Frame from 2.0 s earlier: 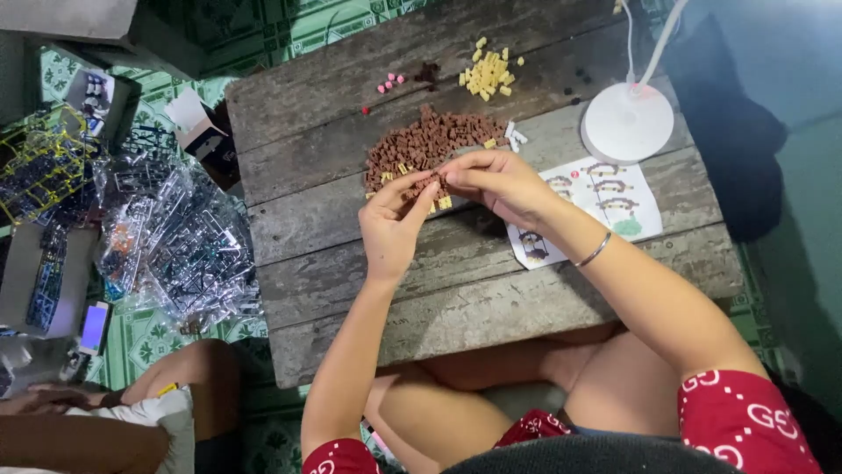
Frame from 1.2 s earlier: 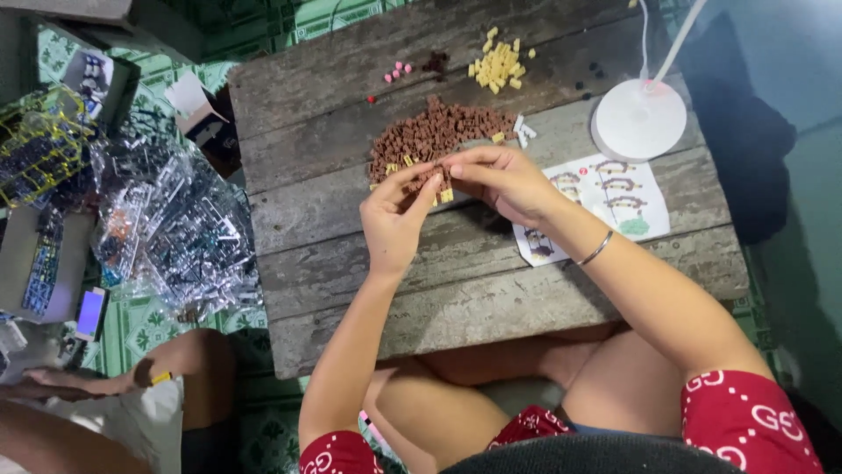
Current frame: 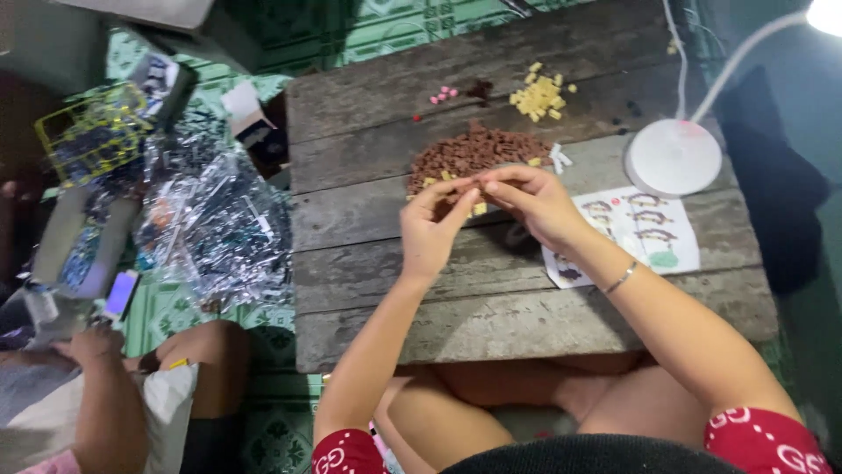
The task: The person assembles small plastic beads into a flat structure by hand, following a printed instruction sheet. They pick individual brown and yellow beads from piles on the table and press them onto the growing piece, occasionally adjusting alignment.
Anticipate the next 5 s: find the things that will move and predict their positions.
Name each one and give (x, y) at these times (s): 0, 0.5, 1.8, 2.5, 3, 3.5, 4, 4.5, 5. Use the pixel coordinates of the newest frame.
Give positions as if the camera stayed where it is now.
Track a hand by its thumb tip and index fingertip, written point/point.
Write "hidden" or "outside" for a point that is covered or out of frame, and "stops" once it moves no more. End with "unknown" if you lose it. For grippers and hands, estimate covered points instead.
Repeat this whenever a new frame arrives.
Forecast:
brown and yellow brick assembly: (475, 198) (476, 200) (466, 181) (464, 173) stops
right hand: (488, 186)/(485, 176) (484, 196)/(482, 184) (494, 196)/(495, 189) stops

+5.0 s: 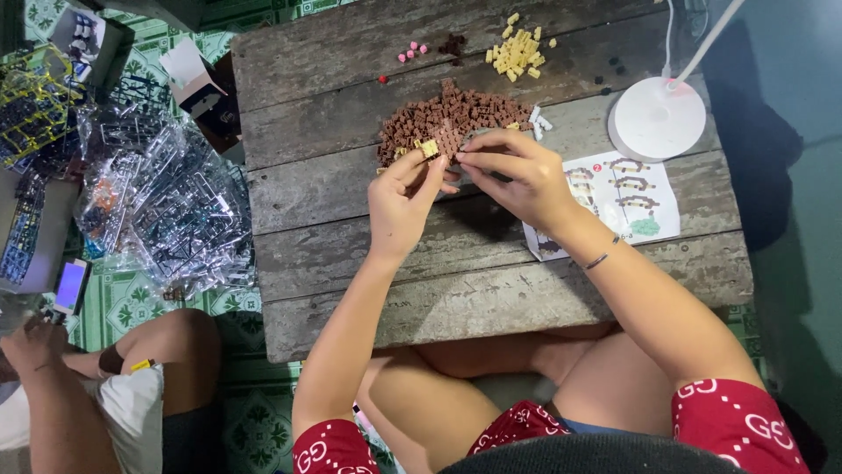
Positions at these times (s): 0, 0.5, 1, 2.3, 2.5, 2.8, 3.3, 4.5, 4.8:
brown and yellow brick assembly: (443, 142) (443, 143) (445, 142) (444, 142) (444, 142) (444, 143) (442, 143) (455, 200) (457, 207)
left hand: (443, 161)/(442, 146) (443, 162)/(442, 147) (447, 161)/(446, 150) (447, 158)/(445, 146) (448, 159)/(444, 148) (450, 160)/(446, 147) (451, 160)/(443, 145) (441, 207)/(467, 175) (457, 224)/(464, 189)
right hand: (471, 160)/(467, 156) (470, 160)/(467, 159) (469, 161)/(464, 161) (469, 160)/(465, 159) (469, 160)/(466, 158) (468, 160)/(465, 159) (469, 162)/(466, 164) (499, 182)/(491, 175) (493, 186)/(490, 165)

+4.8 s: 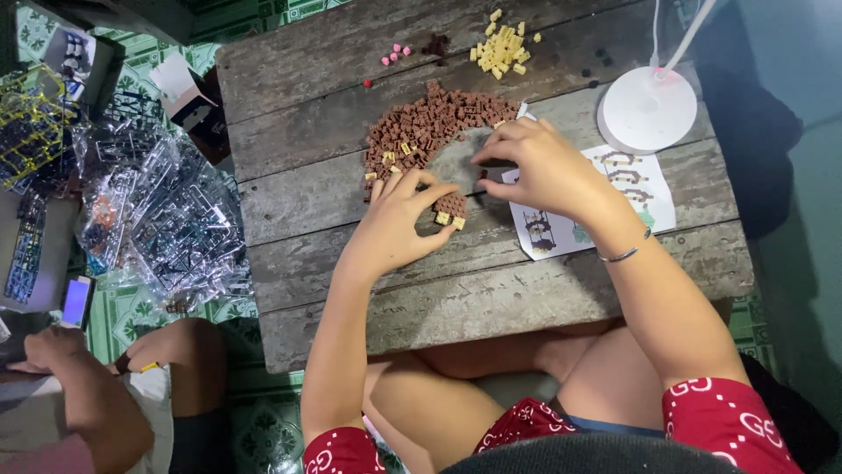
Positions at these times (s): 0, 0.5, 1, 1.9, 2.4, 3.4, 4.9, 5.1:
brown and yellow brick assembly: (450, 209) (453, 206) (448, 186) (449, 179) (447, 179) (445, 183) (442, 179) (442, 177)
small brown brick: (483, 174) (475, 187) (470, 179) (460, 182) (460, 182) hidden hidden hidden
left hand: (451, 227)/(456, 190) (450, 221)/(464, 192) (447, 200)/(451, 174) (450, 194)/(450, 171) (449, 195)/(448, 172) (443, 198)/(445, 174) (440, 195)/(442, 170) (441, 192)/(441, 167)
right hand: (485, 186)/(481, 165) (484, 187)/(487, 177) (483, 182)/(480, 174) (472, 188)/(469, 182) (471, 188)/(468, 181) (467, 192)/(467, 187) (463, 154)/(462, 149) (475, 168)/(467, 160)

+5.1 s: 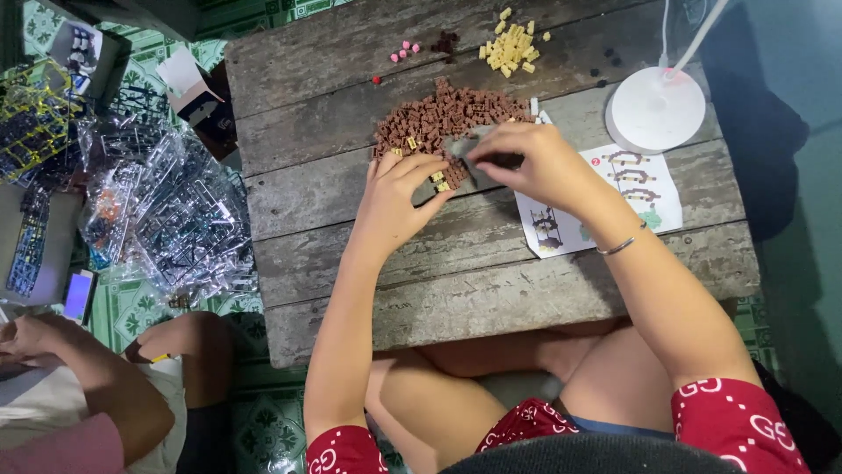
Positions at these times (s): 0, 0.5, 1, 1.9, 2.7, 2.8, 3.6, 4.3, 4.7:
left hand: (448, 191)/(449, 165) (449, 189)/(448, 165) (449, 190)/(448, 165) (449, 189)/(448, 164) (447, 186)/(444, 163) (447, 185)/(444, 161) (452, 186)/(447, 160) (462, 182)/(456, 164) (403, 150)/(407, 130)
right hand: (483, 167)/(475, 158) (474, 182)/(466, 175) (470, 178)/(466, 170) (472, 182)/(468, 173) (471, 183)/(469, 176) (468, 181)/(468, 175) (469, 181)/(467, 174) (481, 185)/(479, 164) (469, 191)/(451, 138)

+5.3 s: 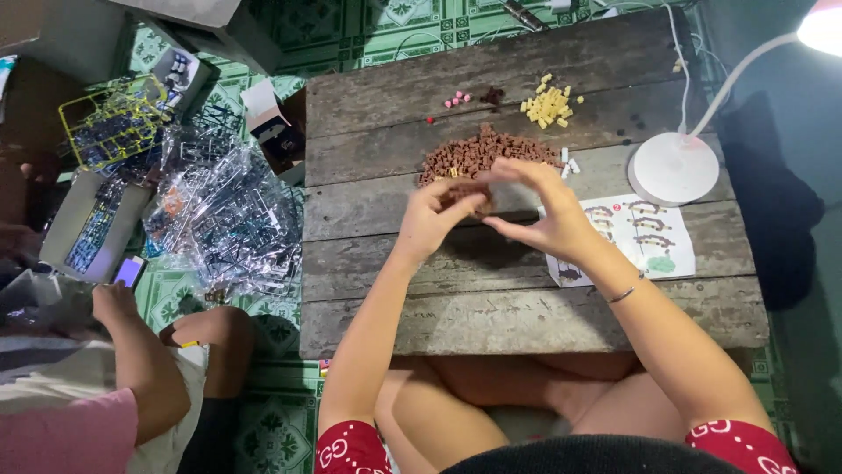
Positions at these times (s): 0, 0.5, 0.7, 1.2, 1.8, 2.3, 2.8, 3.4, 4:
brown and yellow brick assembly: (474, 201) (413, 174) (420, 177) (436, 182) (440, 185) (445, 189) (452, 194) stops
left hand: (483, 204)/(480, 186) (417, 168)/(417, 152) (424, 171)/(423, 156) (434, 182)/(440, 161) (437, 182)/(444, 164) (444, 184)/(449, 168) (454, 192)/(461, 176) (447, 183)/(464, 175) (456, 193)/(466, 174)
right hand: (487, 218)/(499, 161) (581, 132)/(577, 114) (595, 125)/(593, 107) (585, 124)/(582, 108) (517, 176)/(515, 165) (532, 182)/(534, 162) (529, 176)/(531, 165) (525, 166)/(529, 153) (530, 166)/(529, 147)

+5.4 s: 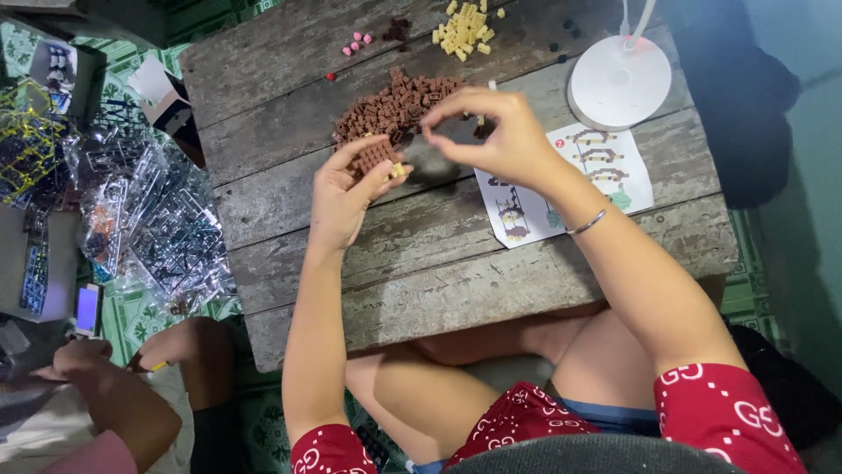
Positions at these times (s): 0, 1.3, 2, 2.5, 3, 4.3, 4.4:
brown and yellow brick assembly: (380, 159) (389, 161) (390, 162) (390, 162) (391, 162) (401, 167) (402, 167)
small brown brick: (425, 129) (411, 158) (412, 158) (412, 159) (412, 160) hidden hidden
left hand: (387, 169)/(383, 138) (401, 172)/(392, 141) (401, 170)/(392, 140) (402, 172)/(393, 143) (402, 174)/(393, 144) (402, 174)/(403, 152) (402, 176)/(403, 157)
right hand: (434, 143)/(427, 124) (421, 162)/(413, 147) (422, 162)/(413, 145) (423, 162)/(415, 146) (421, 165)/(415, 149) (428, 171)/(425, 156) (433, 166)/(428, 155)

